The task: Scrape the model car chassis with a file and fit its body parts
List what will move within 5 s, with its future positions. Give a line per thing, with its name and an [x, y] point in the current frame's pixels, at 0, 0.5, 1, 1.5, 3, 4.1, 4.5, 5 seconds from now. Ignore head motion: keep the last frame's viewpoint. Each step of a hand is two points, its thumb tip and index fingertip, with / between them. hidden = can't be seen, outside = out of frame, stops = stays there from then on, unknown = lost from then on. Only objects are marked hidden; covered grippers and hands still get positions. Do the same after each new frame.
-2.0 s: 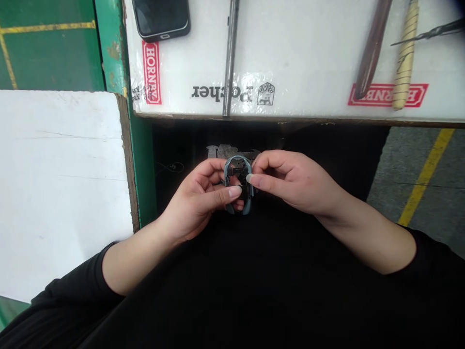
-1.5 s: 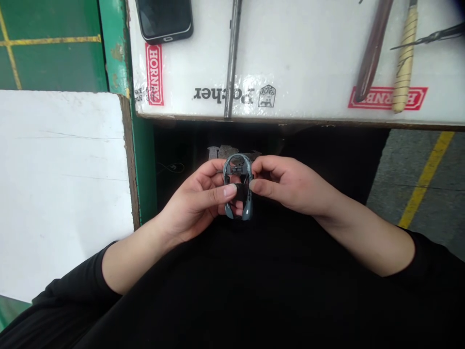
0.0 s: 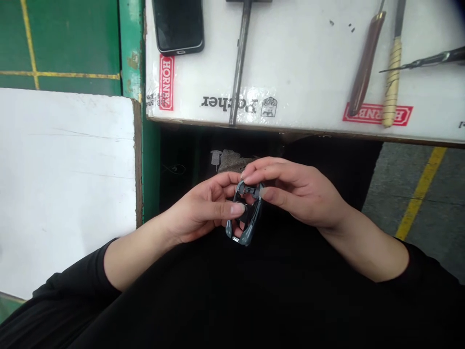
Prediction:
blue-gray model car body: [245, 211] [251, 190] [246, 183] [252, 197] [256, 205] [244, 192] [244, 193] [238, 188]
left hand: [247, 209]/[253, 185] [241, 230]/[252, 188] [255, 215]/[245, 185] [252, 215]/[250, 188] [253, 205]/[254, 197] [252, 212]/[243, 191] [253, 213]/[243, 192] [246, 197]/[238, 185]

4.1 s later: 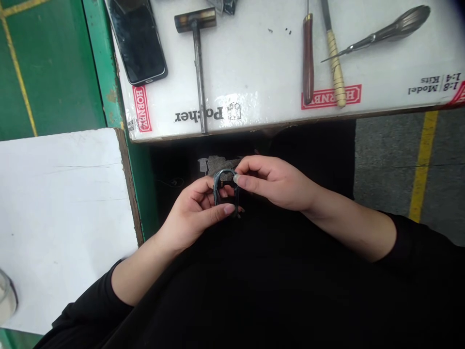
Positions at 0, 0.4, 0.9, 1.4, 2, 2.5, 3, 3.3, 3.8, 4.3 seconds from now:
blue-gray model car body: [227, 192] [227, 193] [221, 189] [223, 193] [226, 196] [211, 198] [211, 193] [209, 184] stops
left hand: [237, 209]/[228, 191] [238, 210]/[228, 192] [227, 196]/[221, 186] [228, 200]/[225, 189] [232, 206]/[234, 187] [224, 201]/[229, 177] [210, 177]/[225, 165] [204, 171]/[218, 162] [204, 173]/[220, 161] [202, 172]/[225, 166]
right hand: [229, 187]/[236, 186] [228, 186]/[238, 189] [227, 195]/[231, 178] [230, 194]/[231, 183] [229, 196]/[230, 182] [239, 176]/[238, 171] [374, 66]/[379, 59] [363, 67]/[363, 55] [374, 56]/[388, 22] [300, 90]/[300, 85]

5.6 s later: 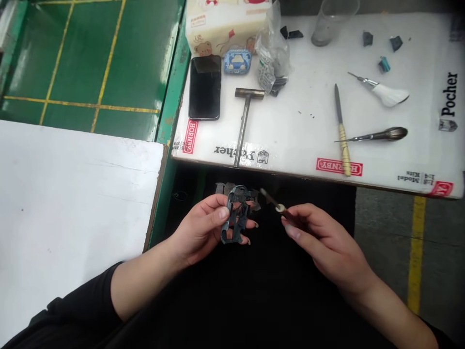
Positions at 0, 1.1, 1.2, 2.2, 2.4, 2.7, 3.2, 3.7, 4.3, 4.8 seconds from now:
blue-gray model car body: [235, 215] [240, 218] [240, 219] [242, 223] stops
file with dark red wooden handle: [291, 217] [278, 223] [277, 218] [277, 222] [277, 223] [277, 224] [276, 228] [273, 230] stops
left hand: [232, 208]/[235, 207] [236, 216]/[234, 212] [236, 217]/[232, 214] [237, 222]/[233, 218] [238, 222]/[233, 217] [239, 222]/[244, 194] [241, 225]/[247, 195] [238, 227]/[245, 194] [238, 228]/[247, 194] [240, 225]/[243, 192]
right hand: [287, 224]/[282, 218] [288, 228]/[276, 219] [287, 227]/[279, 217] [287, 230]/[278, 220] [289, 229]/[279, 221] [286, 232]/[277, 222] [284, 237]/[269, 223] [284, 241]/[268, 226] [281, 243]/[269, 227] [280, 239]/[267, 224]

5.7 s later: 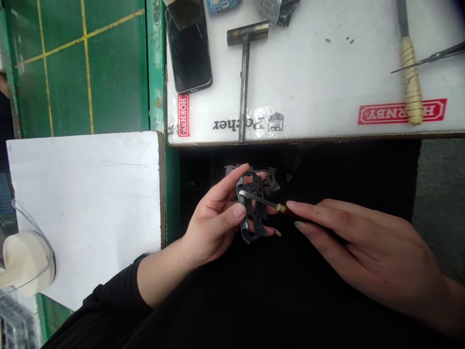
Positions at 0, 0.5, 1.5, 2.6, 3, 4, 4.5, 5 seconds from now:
file with dark red wooden handle: [290, 211] [291, 214] [293, 217] [295, 217] [296, 218] [298, 221] [296, 218] [295, 218]
left hand: [247, 205]/[248, 167] [245, 207]/[248, 168] [249, 211]/[253, 172] [252, 218]/[254, 176] [255, 222]/[257, 177] [256, 229]/[257, 178] [251, 221]/[253, 175] [253, 223]/[253, 175]
right hand: [305, 222]/[285, 205] [308, 227]/[285, 210] [314, 229]/[292, 205] [316, 225]/[291, 204] [319, 224]/[293, 202] [319, 228]/[301, 206] [318, 224]/[296, 205] [317, 223]/[293, 203]

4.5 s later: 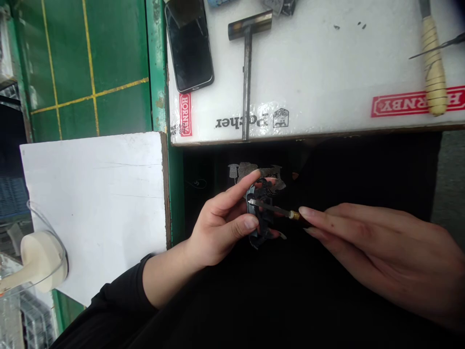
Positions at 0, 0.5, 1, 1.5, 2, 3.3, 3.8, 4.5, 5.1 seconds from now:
right hand: [327, 224]/[304, 204] [326, 223]/[301, 203] [325, 225]/[302, 205] [324, 224]/[294, 208] [326, 224]/[297, 210] [325, 222]/[298, 205] [324, 221]/[295, 206] [324, 222]/[293, 207] [319, 222]/[295, 211]

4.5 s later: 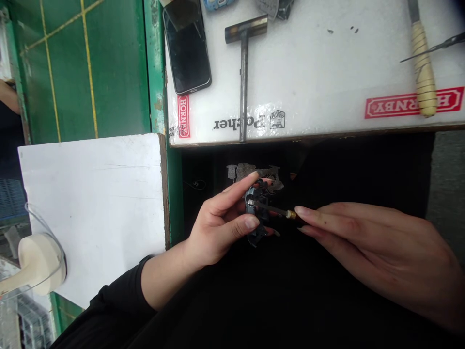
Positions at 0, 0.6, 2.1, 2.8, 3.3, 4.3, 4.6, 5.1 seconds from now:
blue-gray model car body: [256, 213] [257, 214] [240, 195] [251, 216] [252, 211] [265, 224] stops
file with dark red wooden handle: [299, 217] [299, 217] [329, 165] [385, 32] [403, 15] [382, 44] stops
left hand: [258, 223]/[255, 175] [258, 224]/[257, 176] [240, 188]/[236, 159] [269, 215]/[258, 188] [259, 194]/[256, 186] [268, 213]/[267, 193] [269, 213]/[267, 194] [259, 201]/[262, 189]
right hand: [320, 221]/[290, 207] [316, 222]/[292, 211] [336, 173]/[315, 160] [363, 81]/[357, 60] [360, 89]/[353, 67] [271, 203]/[281, 215] [271, 201]/[287, 217] [272, 222]/[266, 209]

